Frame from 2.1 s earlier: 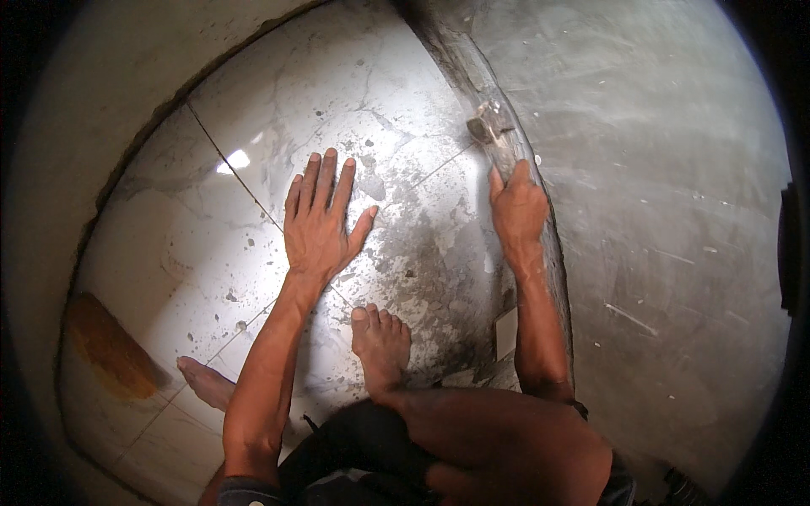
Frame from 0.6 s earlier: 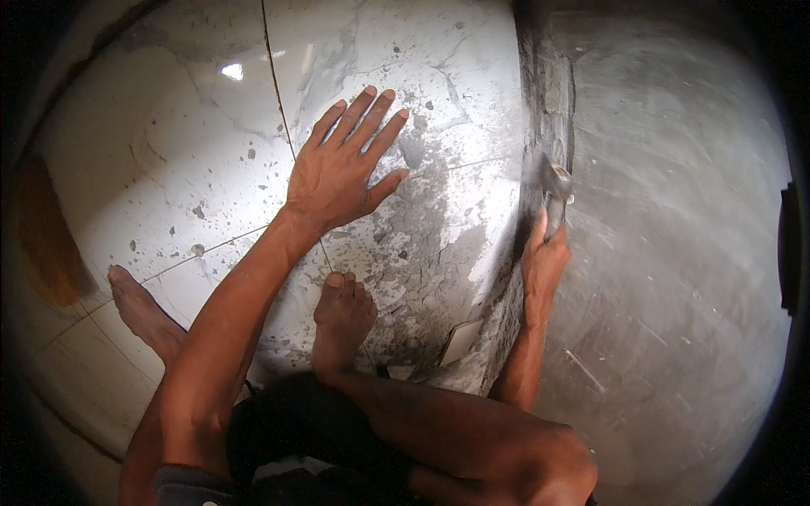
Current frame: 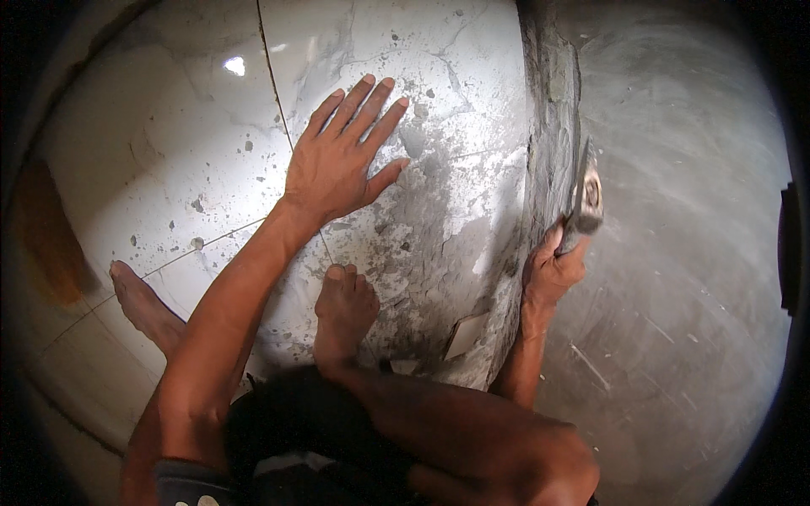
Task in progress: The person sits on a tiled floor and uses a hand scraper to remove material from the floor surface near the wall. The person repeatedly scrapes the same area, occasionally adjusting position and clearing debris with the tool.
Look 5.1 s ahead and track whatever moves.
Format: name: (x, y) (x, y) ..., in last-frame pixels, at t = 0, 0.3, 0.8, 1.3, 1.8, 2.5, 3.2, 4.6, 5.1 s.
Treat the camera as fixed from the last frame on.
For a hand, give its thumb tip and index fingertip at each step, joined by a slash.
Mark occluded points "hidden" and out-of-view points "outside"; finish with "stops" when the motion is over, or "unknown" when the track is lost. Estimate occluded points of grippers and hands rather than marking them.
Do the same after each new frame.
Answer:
hatchet with wooden handle: (583, 210) (564, 200) (553, 216) (502, 222) (520, 206) (523, 208) (513, 227) (520, 245) (521, 237)
right hand: (553, 217)/(555, 225) (546, 216)/(549, 226) (533, 226)/(540, 239) (491, 247)/(505, 255) (505, 226)/(522, 242) (507, 228)/(521, 240) (499, 248)/(513, 253) (499, 270)/(519, 274) (508, 256)/(517, 263)

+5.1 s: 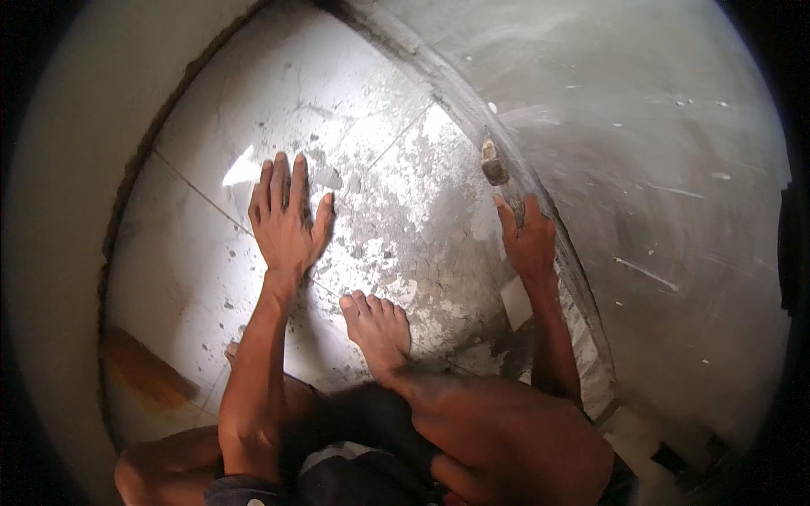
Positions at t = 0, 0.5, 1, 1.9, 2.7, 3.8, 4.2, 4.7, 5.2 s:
hatchet with wooden handle: (502, 181) (495, 175) (476, 204) (532, 185) (503, 158) (454, 112) (414, 100) (399, 107) (436, 83)
right hand: (499, 207)/(517, 207) (494, 203)/(514, 202) (476, 226)/(493, 218) (529, 211)/(547, 211) (498, 184)/(519, 184) (445, 146)/(474, 155) (408, 136)/(442, 128) (397, 149)/(434, 140) (437, 114)/(469, 121)

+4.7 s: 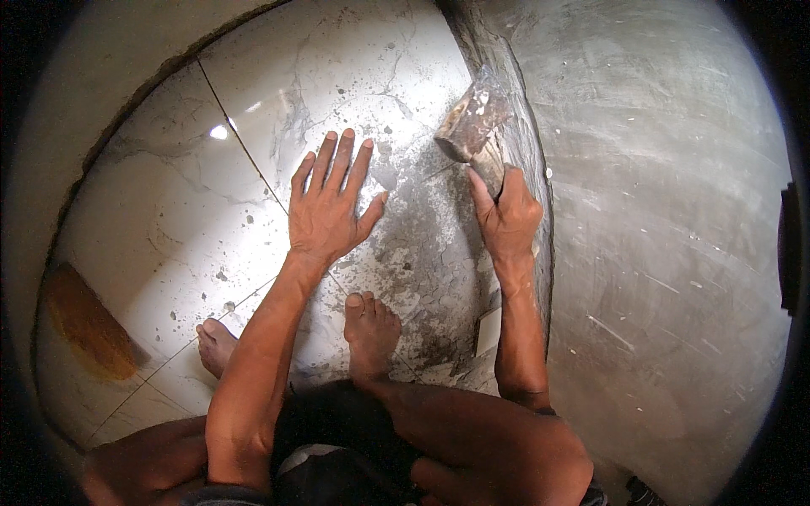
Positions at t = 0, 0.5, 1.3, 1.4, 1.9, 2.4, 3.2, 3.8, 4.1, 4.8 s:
hatchet with wooden handle: (481, 139) (509, 130) (514, 141) (503, 154) (525, 153) (504, 166) (532, 168) (564, 106) (576, 96) (521, 75)
right hand: (464, 176)/(497, 180) (499, 157)/(522, 173) (496, 170)/(518, 186) (487, 179)/(510, 193) (508, 172)/(530, 185) (489, 189)/(512, 203) (521, 195)/(524, 207) (529, 127)/(541, 134) (529, 125)/(549, 128) (516, 100)/(532, 122)

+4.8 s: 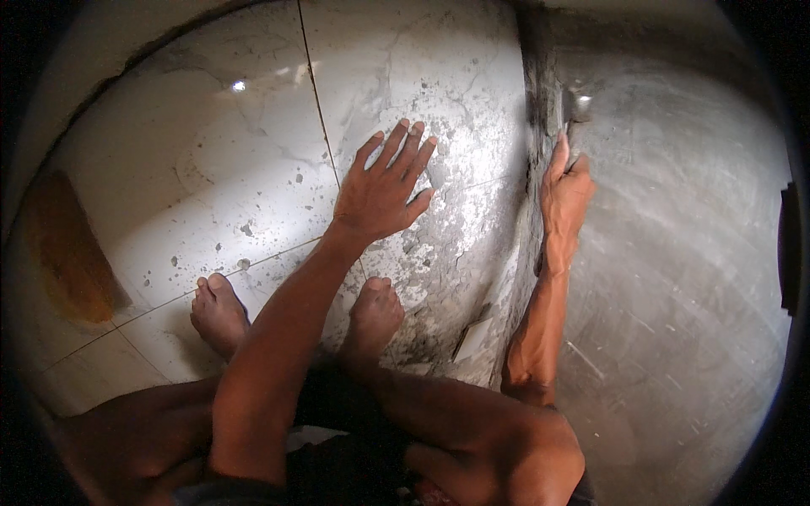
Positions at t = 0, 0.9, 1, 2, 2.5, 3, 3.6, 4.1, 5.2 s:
hatchet with wooden handle: (571, 123) (610, 140) (596, 138) (597, 126) (606, 139) (560, 125) (592, 124) (558, 124) (613, 153)
right hand: (562, 142)/(567, 163) (568, 143)/(566, 168) (563, 144)/(563, 168) (574, 140)/(570, 157) (574, 146)/(574, 161) (553, 138)/(559, 164) (559, 136)/(561, 158) (549, 137)/(556, 161) (571, 160)/(578, 170)

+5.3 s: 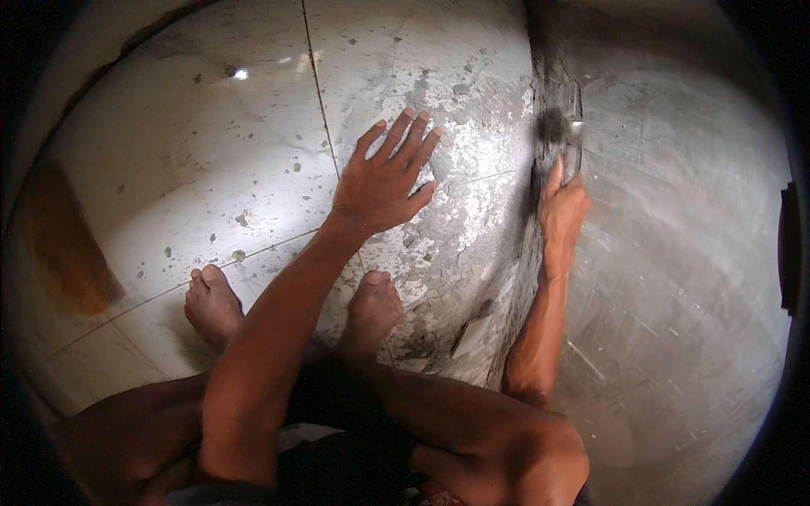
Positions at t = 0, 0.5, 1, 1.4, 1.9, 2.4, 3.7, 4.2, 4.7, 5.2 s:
hatchet with wooden handle: (566, 144) (571, 149) (578, 142) (591, 144) (580, 152) (561, 147) (517, 216) (494, 282) (496, 268) (490, 228)
right hand: (560, 161)/(570, 173) (556, 164)/(563, 185) (555, 159)/(561, 172) (563, 161)/(567, 174) (559, 158)/(563, 174) (551, 165)/(551, 186) (509, 235)/(503, 247) (478, 296)/(467, 291) (482, 286)/(467, 291) (489, 259)/(472, 261)

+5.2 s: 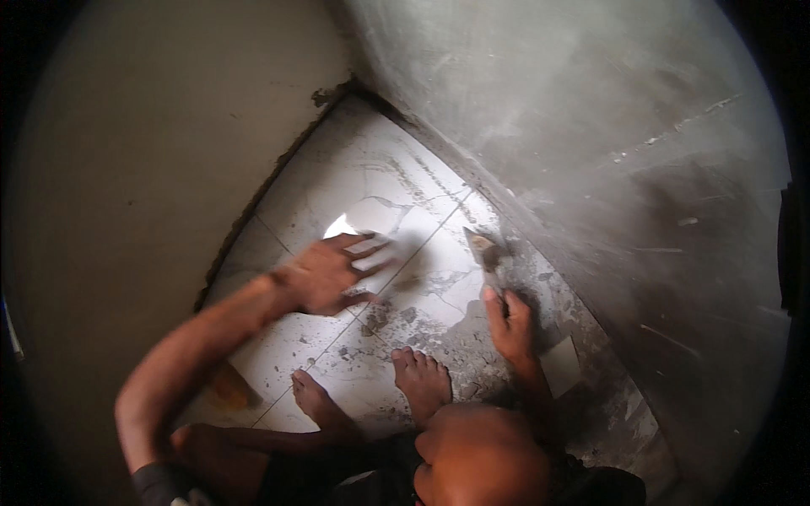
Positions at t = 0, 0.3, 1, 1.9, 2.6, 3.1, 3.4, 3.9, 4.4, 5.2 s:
hatchet with wooden handle: (490, 266) (462, 270) (498, 325) (541, 353) (464, 166) (458, 173) (476, 169) (449, 185) (452, 219) (515, 194)
left hand: (391, 302)/(411, 259) (344, 240)/(346, 195) (506, 241)/(507, 195) (496, 321)/(515, 299) (341, 207)/(321, 175) stops
right hand: (497, 293)/(499, 301) (461, 296)/(473, 292) (479, 346)/(488, 347) (526, 386)/(575, 377) (453, 189)/(482, 191) (449, 196)/(479, 199) (471, 187)/(498, 191) (451, 207)/(473, 204) (464, 216)/(490, 211) (505, 222)/(527, 219)

